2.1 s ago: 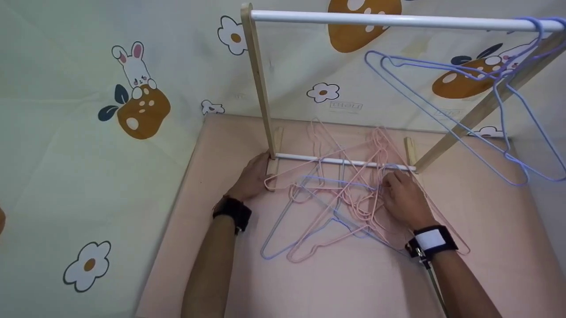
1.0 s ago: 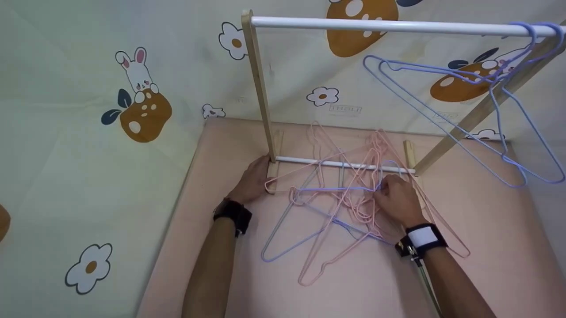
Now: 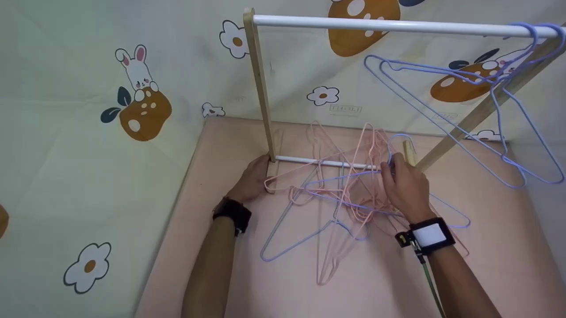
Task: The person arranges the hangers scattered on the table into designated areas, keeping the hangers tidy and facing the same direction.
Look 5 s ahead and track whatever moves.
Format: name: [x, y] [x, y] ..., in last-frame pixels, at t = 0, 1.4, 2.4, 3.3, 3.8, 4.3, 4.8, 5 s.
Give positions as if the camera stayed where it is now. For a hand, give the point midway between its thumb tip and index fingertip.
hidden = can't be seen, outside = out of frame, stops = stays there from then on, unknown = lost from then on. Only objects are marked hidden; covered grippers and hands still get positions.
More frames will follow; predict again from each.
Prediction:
blue wire hanger: [387, 190] [401, 179] [382, 193] [395, 178] [404, 160] [418, 142] [457, 103] [468, 95]
right hand: [384, 168] [406, 156] [369, 168] [387, 150] [396, 143] [415, 122] [458, 82] [472, 69]

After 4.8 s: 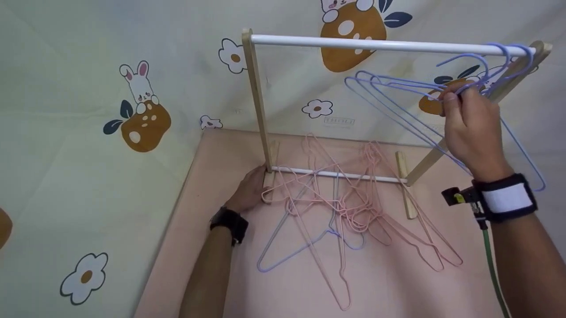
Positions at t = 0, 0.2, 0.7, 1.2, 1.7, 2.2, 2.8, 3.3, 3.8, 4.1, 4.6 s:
blue wire hanger: [442, 115] [452, 107] [451, 107] [443, 114] [442, 115] [439, 115] stops
right hand: [442, 96] [453, 84] [450, 82] [448, 90] [450, 91] [452, 94] [424, 125] [359, 168] [308, 226] [294, 249] [303, 253]

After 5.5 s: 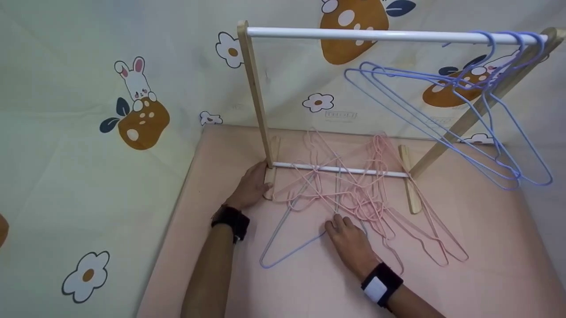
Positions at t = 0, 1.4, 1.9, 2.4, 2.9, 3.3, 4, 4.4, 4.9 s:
blue wire hanger: [311, 223] [320, 249] [331, 253] [339, 249] [339, 250] [344, 246] [362, 235] [370, 204] [389, 172]
pink wire hanger: [361, 216] [366, 196] stops
right hand: [331, 230] [337, 230] [343, 238] [350, 233] [348, 232] [349, 232] [349, 218] [364, 196] [388, 162]

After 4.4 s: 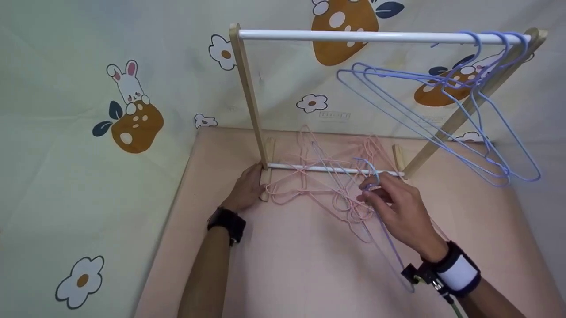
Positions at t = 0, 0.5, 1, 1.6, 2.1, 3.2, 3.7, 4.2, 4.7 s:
blue wire hanger: [364, 203] [382, 170] [402, 148] [426, 106] [429, 100] [427, 110] [417, 109] stops
right hand: [359, 195] [380, 161] [411, 124] [440, 82] [443, 75] [442, 90] [441, 110] [399, 159] [413, 175]

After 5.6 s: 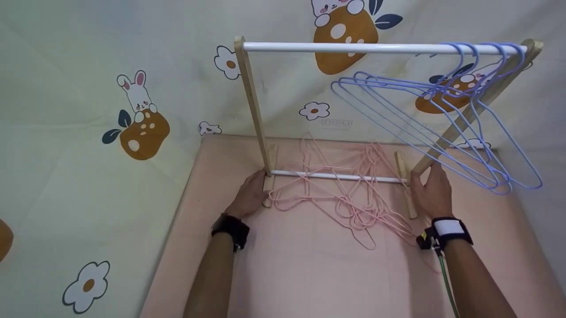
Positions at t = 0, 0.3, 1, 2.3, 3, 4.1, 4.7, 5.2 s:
pink wire hanger: [361, 201] [361, 201] [361, 201] [361, 201] [364, 198] [350, 195] [317, 193] [280, 186]
left hand: [264, 181] [263, 181] [263, 181] [350, 180] [362, 183] [350, 185] [318, 184] [282, 178]
right hand: [419, 166] [415, 166] [408, 175] [401, 181] [401, 182] stops

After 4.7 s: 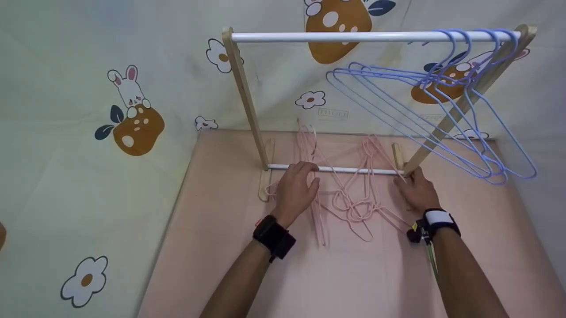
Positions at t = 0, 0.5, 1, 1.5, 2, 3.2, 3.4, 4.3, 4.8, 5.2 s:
pink wire hanger: [312, 185] [276, 179] [261, 172] [255, 164] [252, 160] [259, 169] [257, 165] [249, 114] [245, 104] [245, 111]
left hand: [314, 176] [277, 171] [265, 160] [258, 152] [252, 148] [272, 154] [270, 150] [247, 96] [241, 81] [243, 90]

